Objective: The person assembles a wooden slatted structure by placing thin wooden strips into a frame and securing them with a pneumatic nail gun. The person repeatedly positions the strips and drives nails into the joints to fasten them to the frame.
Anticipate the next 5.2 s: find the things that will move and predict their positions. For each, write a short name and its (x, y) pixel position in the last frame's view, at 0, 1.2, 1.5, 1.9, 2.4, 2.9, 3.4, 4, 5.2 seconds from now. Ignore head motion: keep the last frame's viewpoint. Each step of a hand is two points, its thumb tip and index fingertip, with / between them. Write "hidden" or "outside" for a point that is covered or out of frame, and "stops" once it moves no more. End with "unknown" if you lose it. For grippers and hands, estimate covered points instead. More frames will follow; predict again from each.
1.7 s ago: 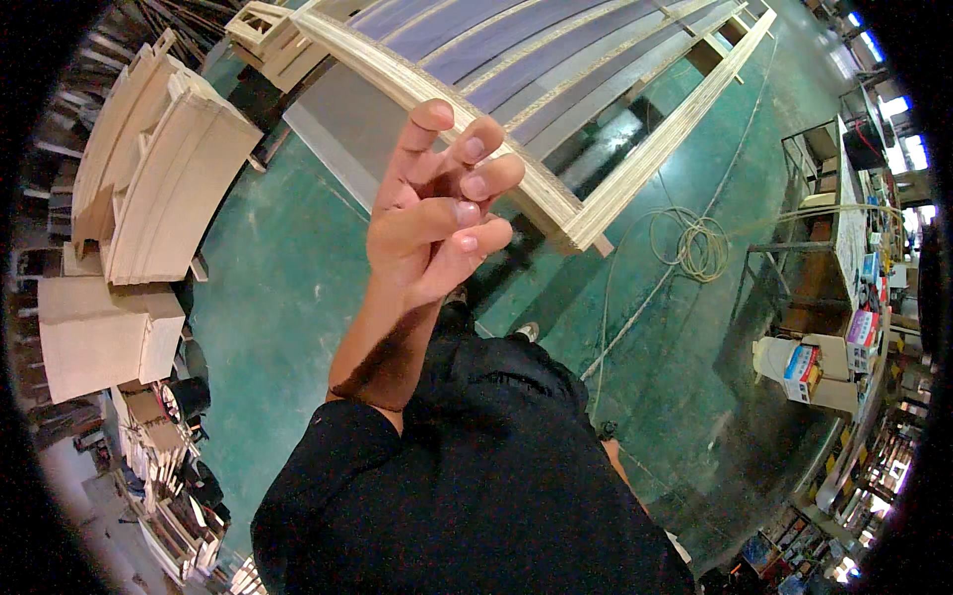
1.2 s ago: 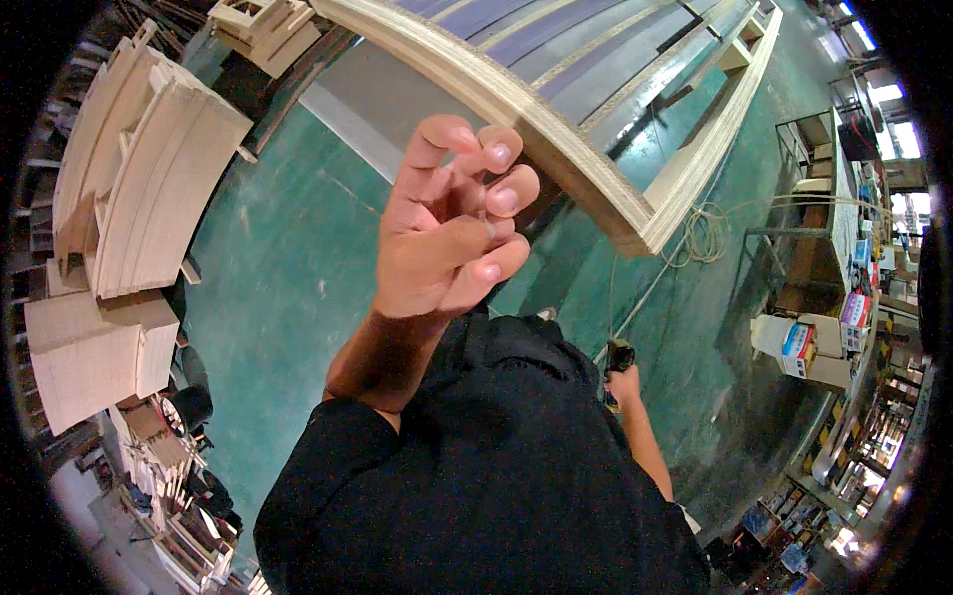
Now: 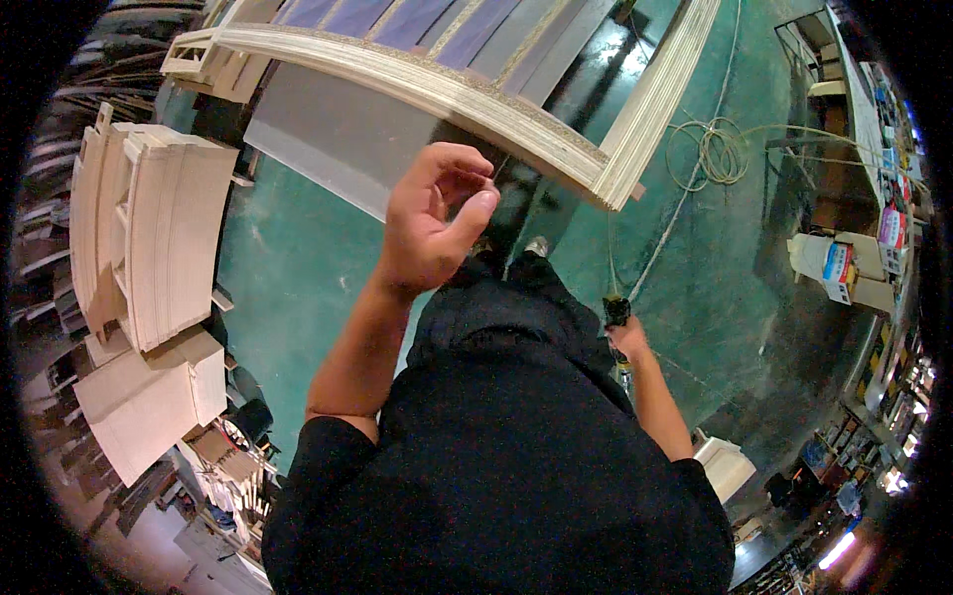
yellow and black pneumatic nail gun: (616, 312) (553, 111) (551, 101) (550, 97) (559, 106) (520, 82) (478, 53) (474, 50) (485, 76)
left hand: (491, 200)/(480, 167) (473, 131)/(522, 78) (469, 133)/(526, 78) (469, 130)/(527, 75) (467, 134)/(527, 76) (400, 100)/(462, 35) (408, 104)/(464, 42) (419, 101)/(467, 48) (401, 100)/(463, 43)
right hand: (607, 323)/(612, 324) (545, 139)/(548, 110) (537, 133)/(542, 100) (543, 127)/(535, 100) (552, 138)/(545, 107) (508, 115)/(505, 90) (466, 89)/(467, 67) (464, 87)/(464, 63) (491, 106)/(481, 90)

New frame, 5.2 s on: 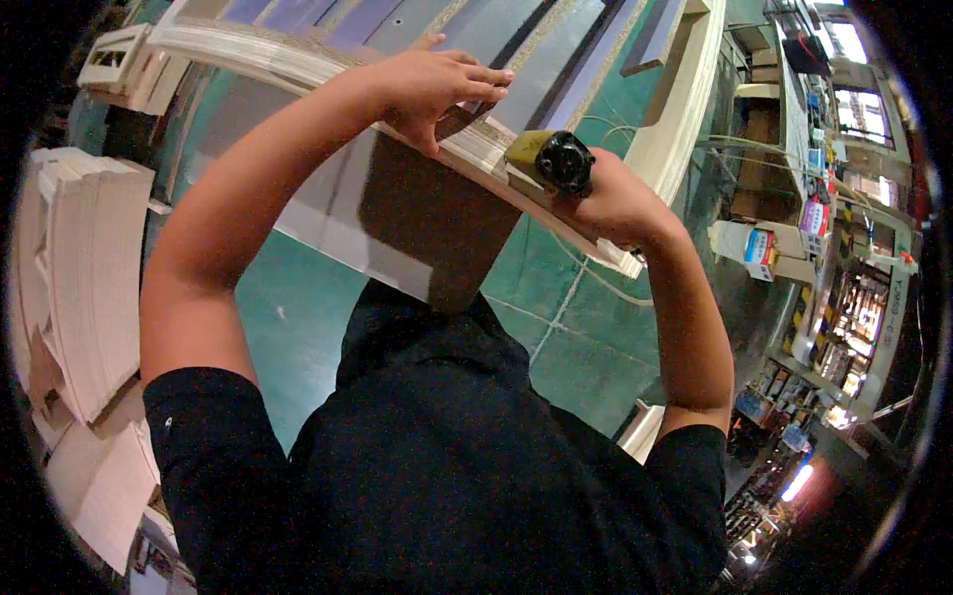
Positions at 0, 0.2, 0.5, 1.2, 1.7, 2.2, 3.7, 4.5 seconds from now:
yellow and black pneumatic nail gun: (551, 161) (547, 167) (540, 155) (458, 88) (461, 90) (452, 117) (376, 41) (373, 51)
left hand: (419, 152)/(498, 94) (410, 154)/(498, 88) (362, 132)/(444, 52) (379, 128)/(444, 65) (381, 130)/(445, 67) (351, 123)/(415, 44) (319, 97)/(376, 28) (258, 76)/(307, 5)
right hand: (559, 199)/(541, 172) (553, 207)/(541, 180) (546, 200)/(533, 170) (453, 128)/(451, 103) (457, 124)/(455, 107) (457, 146)/(445, 121) (365, 77)/(367, 57) (361, 85)/(361, 72)

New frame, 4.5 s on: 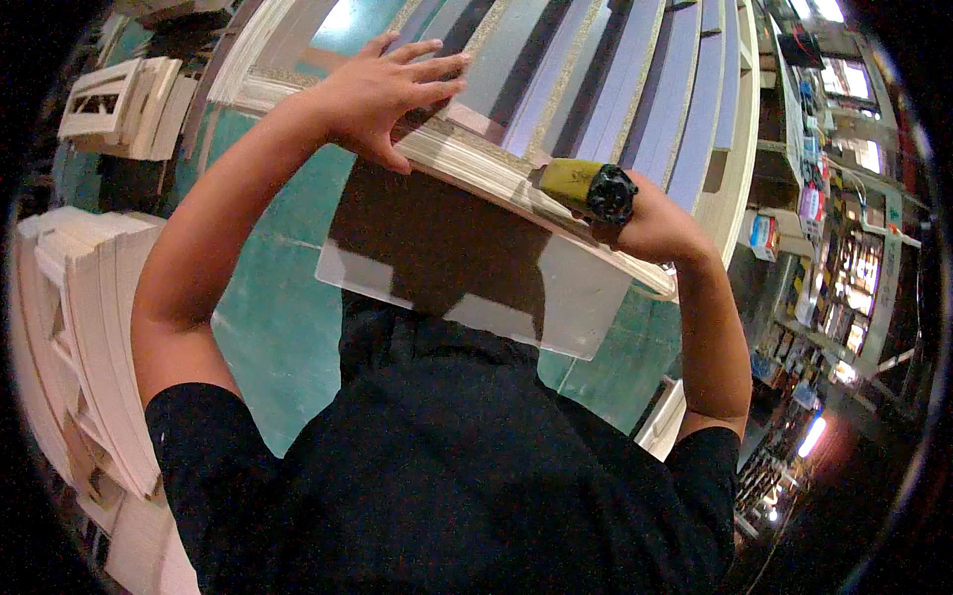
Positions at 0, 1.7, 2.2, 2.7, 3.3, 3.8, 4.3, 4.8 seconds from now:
yellow and black pneumatic nail gun: (590, 189) (510, 137) (506, 158) (499, 137) (542, 206) (519, 211) (547, 195) (550, 193)
left hand: (394, 157)/(459, 79) (408, 169)/(468, 97) (403, 171)/(469, 95) (407, 169)/(470, 95) (400, 165)/(463, 94) (399, 157)/(443, 121) (403, 166)/(457, 122) (407, 168)/(466, 119)
right hand: (589, 228)/(575, 204) (510, 174)/(504, 153) (510, 191)/(494, 158) (497, 176)/(494, 150) (538, 237)/(529, 202) (532, 241)/(526, 207) (544, 237)/(550, 214) (546, 239)/(552, 220)

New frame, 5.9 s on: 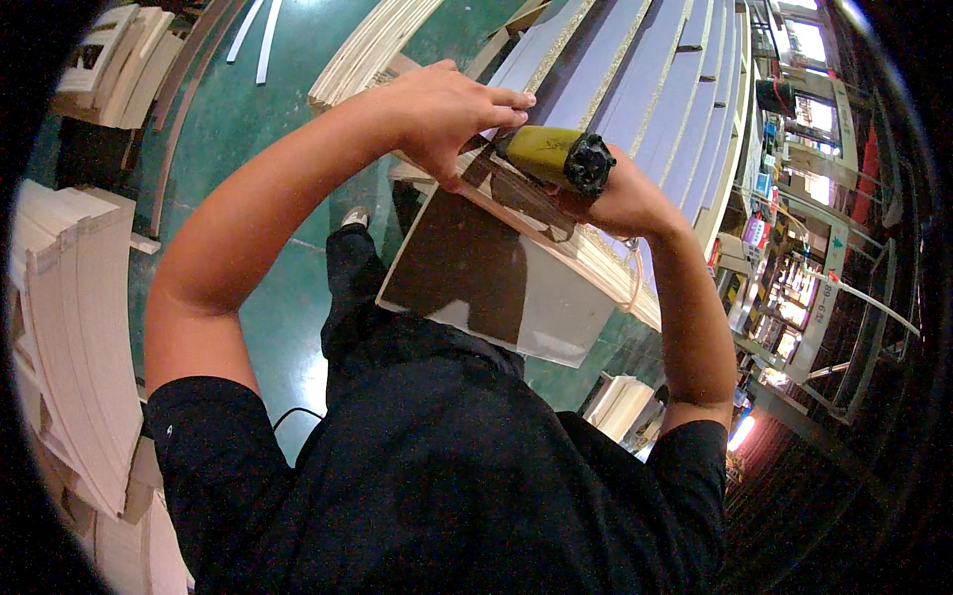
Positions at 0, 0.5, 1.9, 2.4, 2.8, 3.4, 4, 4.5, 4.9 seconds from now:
yellow and black pneumatic nail gun: (560, 158) (561, 157) (572, 398) (587, 403) (648, 325) (707, 224) (771, 74) (737, 76) (727, 80)
left hand: (444, 178)/(515, 119) (440, 178)/(515, 118) (558, 97)/(569, 64) (672, 257)/(682, 237) (675, 232)/(679, 206) (718, 177)/(715, 162) (694, 99)/(689, 91) stops
right hand: (556, 200)/(537, 161) (552, 200)/(536, 160) (565, 406)/(568, 396) (585, 410)/(588, 406) (608, 363)/(605, 357) (707, 231)/(707, 223) (771, 81)/(772, 69) (744, 78)/(737, 73) (737, 86)/(727, 77)

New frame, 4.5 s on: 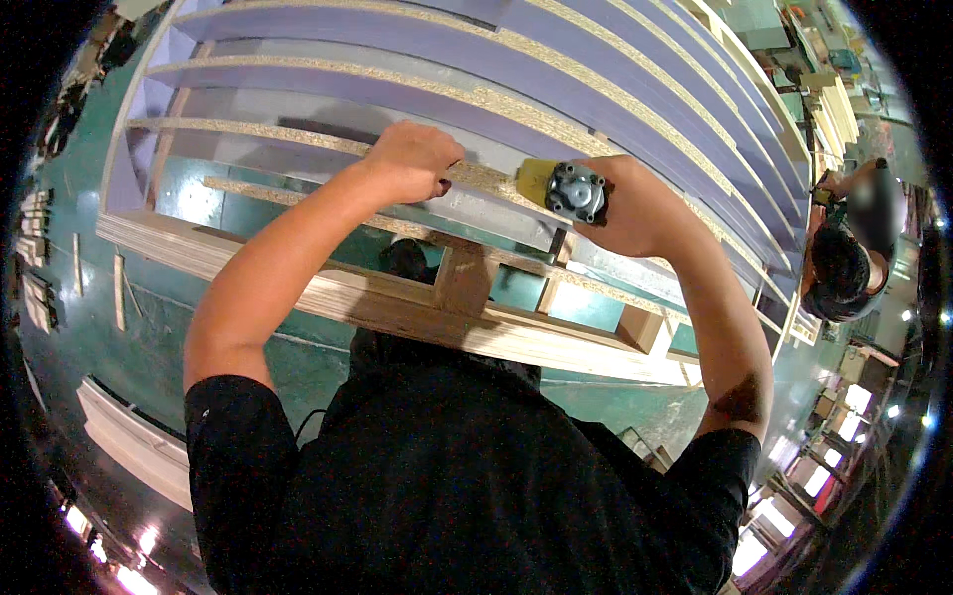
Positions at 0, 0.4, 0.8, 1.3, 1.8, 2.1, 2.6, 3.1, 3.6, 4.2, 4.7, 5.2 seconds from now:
yellow and black pneumatic nail gun: (561, 189) (497, 156) (496, 161) (553, 123) (534, 84) (534, 82) (534, 76) (552, 16) (563, 24) (754, 185) (746, 183) (758, 216)
left hand: (437, 182)/(440, 164) (446, 180)/(453, 167) (446, 178)/(452, 168) (451, 176)/(457, 155) (476, 115)/(479, 99) (477, 115)/(479, 103) (475, 121)/(477, 101) (507, 65)/(509, 46) (504, 62)/(509, 45) (646, 140)/(665, 104) (670, 153)/(676, 146) (672, 157)/(681, 145)
right hand: (585, 223)/(573, 191) (538, 204)/(535, 177) (534, 214)/(539, 174) (580, 169)/(573, 137) (568, 131)/(564, 97) (565, 129)/(558, 100) (561, 126)/(555, 96) (570, 62)/(573, 42) (584, 72)/(588, 55) (754, 213)/(750, 187) (744, 209)/(739, 180) (747, 240)/(741, 219)

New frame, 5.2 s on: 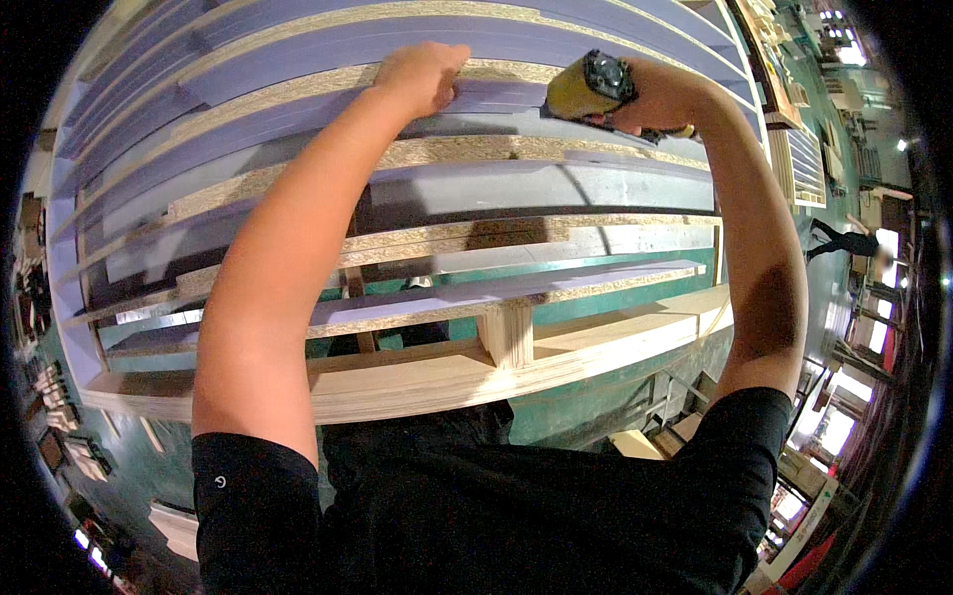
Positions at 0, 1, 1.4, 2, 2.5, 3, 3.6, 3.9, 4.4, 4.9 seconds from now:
yellow and black pneumatic nail gun: (588, 88) (597, 157) (620, 243) (612, 306) (611, 494) (517, 550) (540, 543) (534, 556) stops
left hand: (456, 85)/(461, 63) (496, 155)/(493, 140) (512, 159)/(511, 135) (496, 233)/(497, 212) (500, 228)/(503, 195) (430, 160)/(478, 140) (366, 466)/(374, 463) (337, 444)/(344, 440) (273, 450)/(272, 444) (288, 487)/(290, 486)
right hand: (618, 130)/(600, 105) (607, 165)/(590, 129) (631, 231)/(615, 195) (620, 254)/(613, 221) (584, 458)/(597, 414) (493, 526)/(499, 526) (529, 536)/(532, 539) (530, 494)/(534, 497) (348, 356)/(348, 353) (254, 347)/(256, 344)

